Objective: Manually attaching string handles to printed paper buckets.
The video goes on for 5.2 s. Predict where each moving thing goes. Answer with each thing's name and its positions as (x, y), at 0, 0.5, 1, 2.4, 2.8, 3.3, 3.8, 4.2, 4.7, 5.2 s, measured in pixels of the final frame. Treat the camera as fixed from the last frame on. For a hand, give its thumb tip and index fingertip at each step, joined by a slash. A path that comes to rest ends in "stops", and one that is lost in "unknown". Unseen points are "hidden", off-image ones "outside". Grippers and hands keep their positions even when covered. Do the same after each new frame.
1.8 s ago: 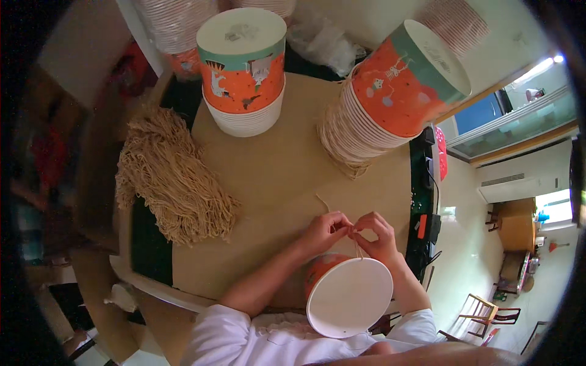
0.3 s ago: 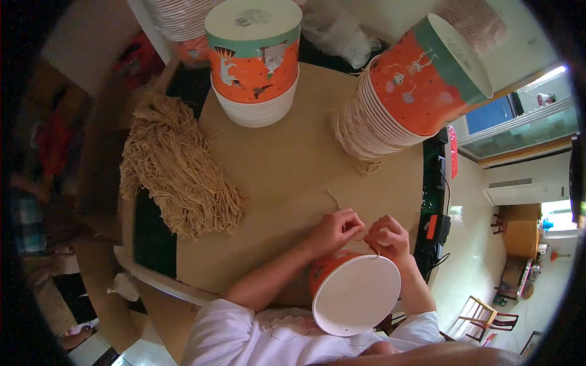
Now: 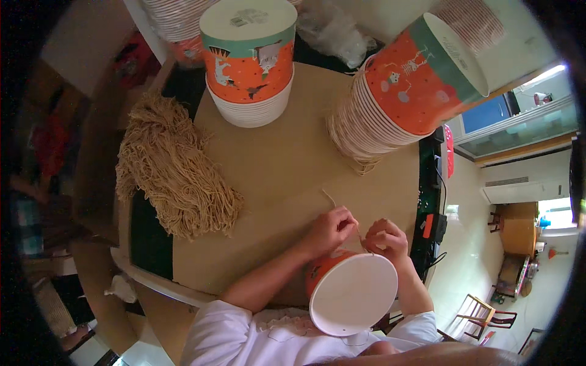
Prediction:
orange printed paper bucket: (351, 292) (349, 290) (348, 293) (343, 300) (345, 298) (342, 271) (349, 271) (355, 286) (351, 293) (353, 286)
tan twine string: (358, 231) (357, 229) (353, 230) (358, 246) (357, 242) (358, 253) (346, 280) (355, 272) (373, 318) (444, 309)
left hand: (354, 226)/(352, 227) (353, 225)/(351, 225) (347, 220)/(346, 221) (354, 252)/(358, 249) (355, 237)/(357, 233) (338, 255)/(341, 252) (316, 268)/(315, 265) (353, 259)/(355, 253) (332, 262)/(330, 258) (333, 253)/(332, 250)
right hand: (363, 244)/(367, 242) (359, 237)/(363, 231) (361, 257)/(363, 250) (365, 266)/(366, 261) (371, 265)/(372, 257) (382, 269)/(388, 252) (380, 285)/(396, 258) (364, 276)/(364, 265) (395, 270)/(385, 270) (523, 249)/(518, 244)

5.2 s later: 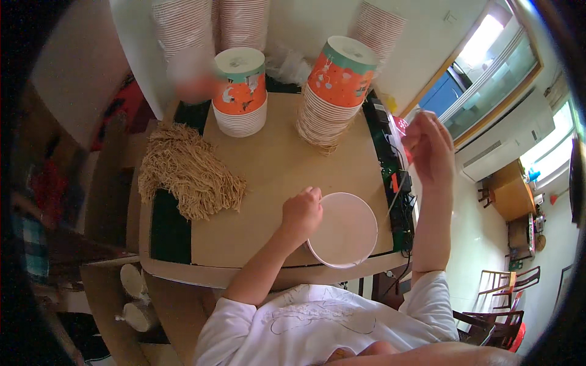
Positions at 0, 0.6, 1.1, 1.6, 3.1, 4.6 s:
tan twine string: (400, 186) (346, 241) (358, 201) (349, 220) (330, 231) (331, 230)
left hand: (317, 204)/(315, 201) (318, 189)/(318, 187) (346, 207)/(346, 201) (347, 233)/(346, 229) (336, 199)/(339, 194) (334, 197)/(336, 195)
right hand: (425, 117)/(416, 116) (342, 210)/(341, 214) (362, 194)/(359, 194) (352, 199)/(349, 203) (340, 209)/(340, 207) (341, 207)/(341, 205)

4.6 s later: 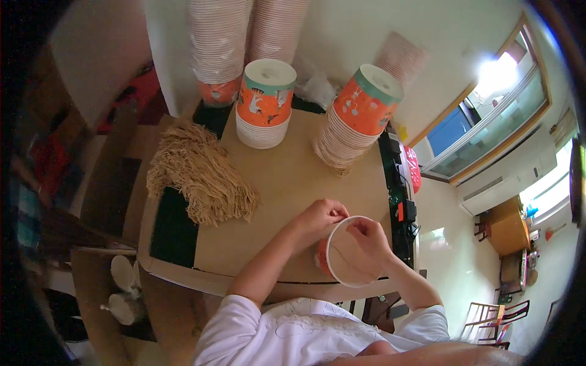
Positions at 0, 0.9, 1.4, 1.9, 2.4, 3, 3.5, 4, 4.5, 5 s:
orange printed paper bucket: (353, 252) (358, 253) (359, 253) (359, 253) (359, 253) (358, 253) (360, 253) (364, 249) (364, 249) (364, 259)
tan twine string: (339, 251) (353, 251) (367, 235) (358, 233) (359, 264) (362, 266) (362, 262) (366, 261) (347, 220) (354, 226)
left hand: (346, 220)/(348, 218) (345, 215)/(353, 207) (353, 230)/(355, 228) (357, 227)/(355, 226) (346, 212)/(350, 209) (352, 223)/(355, 219) (352, 223)/(354, 220) (346, 216)/(346, 214) (344, 207)/(346, 209) (356, 211)/(351, 211)
right hand: (351, 230)/(350, 227) (354, 236)/(352, 237) (377, 238)/(376, 240) (359, 235)/(357, 233) (358, 233)/(359, 233) (355, 230)/(356, 228) (356, 231)/(357, 228) (357, 230)/(358, 229) (353, 209)/(356, 208) (354, 213)/(354, 216)

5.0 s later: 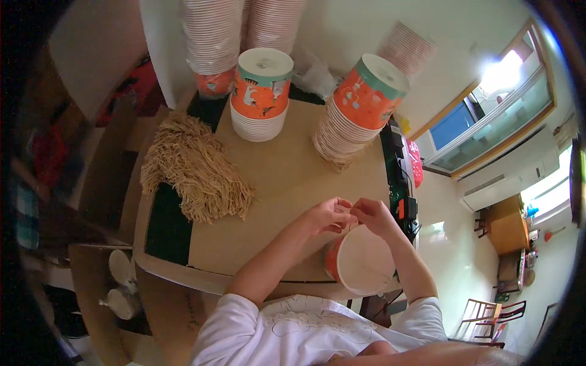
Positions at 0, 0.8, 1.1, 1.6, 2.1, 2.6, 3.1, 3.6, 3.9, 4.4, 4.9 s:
orange printed paper bucket: (362, 260) (348, 265) (345, 250) (343, 256) (343, 260) (344, 262) (341, 263) (342, 263) (343, 264) (343, 265) (342, 260)
tan twine string: (353, 225) (353, 226) (351, 213) (356, 219) (340, 236) (349, 221) (343, 221) (346, 218) (343, 220) (345, 221) (339, 219)
left hand: (355, 210)/(350, 209) (350, 222)/(347, 219) (348, 231)/(340, 226) (357, 217)/(350, 213) (351, 219)/(346, 218) (350, 225)/(347, 228) (346, 228)/(342, 230) (346, 227)/(342, 229) (345, 228)/(341, 230) (345, 228)/(341, 230) (335, 221)/(332, 219)
right hand: (353, 212)/(353, 215) (362, 227)/(362, 224) (363, 216)/(364, 213) (360, 218)/(361, 215) (356, 218)/(355, 219) (362, 198)/(362, 200) (351, 216)/(350, 214) (351, 210)/(355, 216) (356, 206)/(354, 201) (352, 216)/(351, 215) (346, 217)/(345, 215)

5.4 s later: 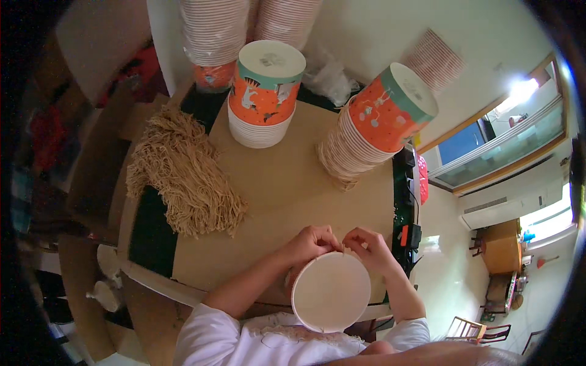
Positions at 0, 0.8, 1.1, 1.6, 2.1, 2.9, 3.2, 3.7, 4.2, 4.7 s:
left hand: (334, 249)/(339, 250) (338, 257)/(341, 253) (338, 252)/(339, 248) (339, 248)/(339, 250) (342, 244)/(338, 252) (342, 245)/(339, 251) (345, 245)/(342, 253) (345, 245)/(341, 254) (344, 250)/(344, 252) (341, 250)/(341, 251)
right hand: (349, 245)/(346, 243) (349, 247)/(348, 250) (348, 249)/(347, 248) (348, 250)/(347, 247) (346, 254)/(350, 251) (350, 253)/(352, 250) (349, 252)/(350, 250) (348, 259)/(349, 253) (362, 252)/(358, 247) (348, 255)/(344, 253)

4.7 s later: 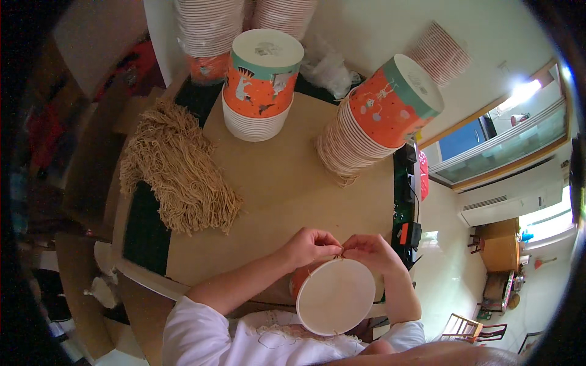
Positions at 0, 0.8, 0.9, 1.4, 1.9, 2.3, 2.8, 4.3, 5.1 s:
tan twine string: (339, 255) (317, 290) (317, 290) (317, 291) (340, 254) (340, 254) (338, 254) (323, 290) (321, 288)

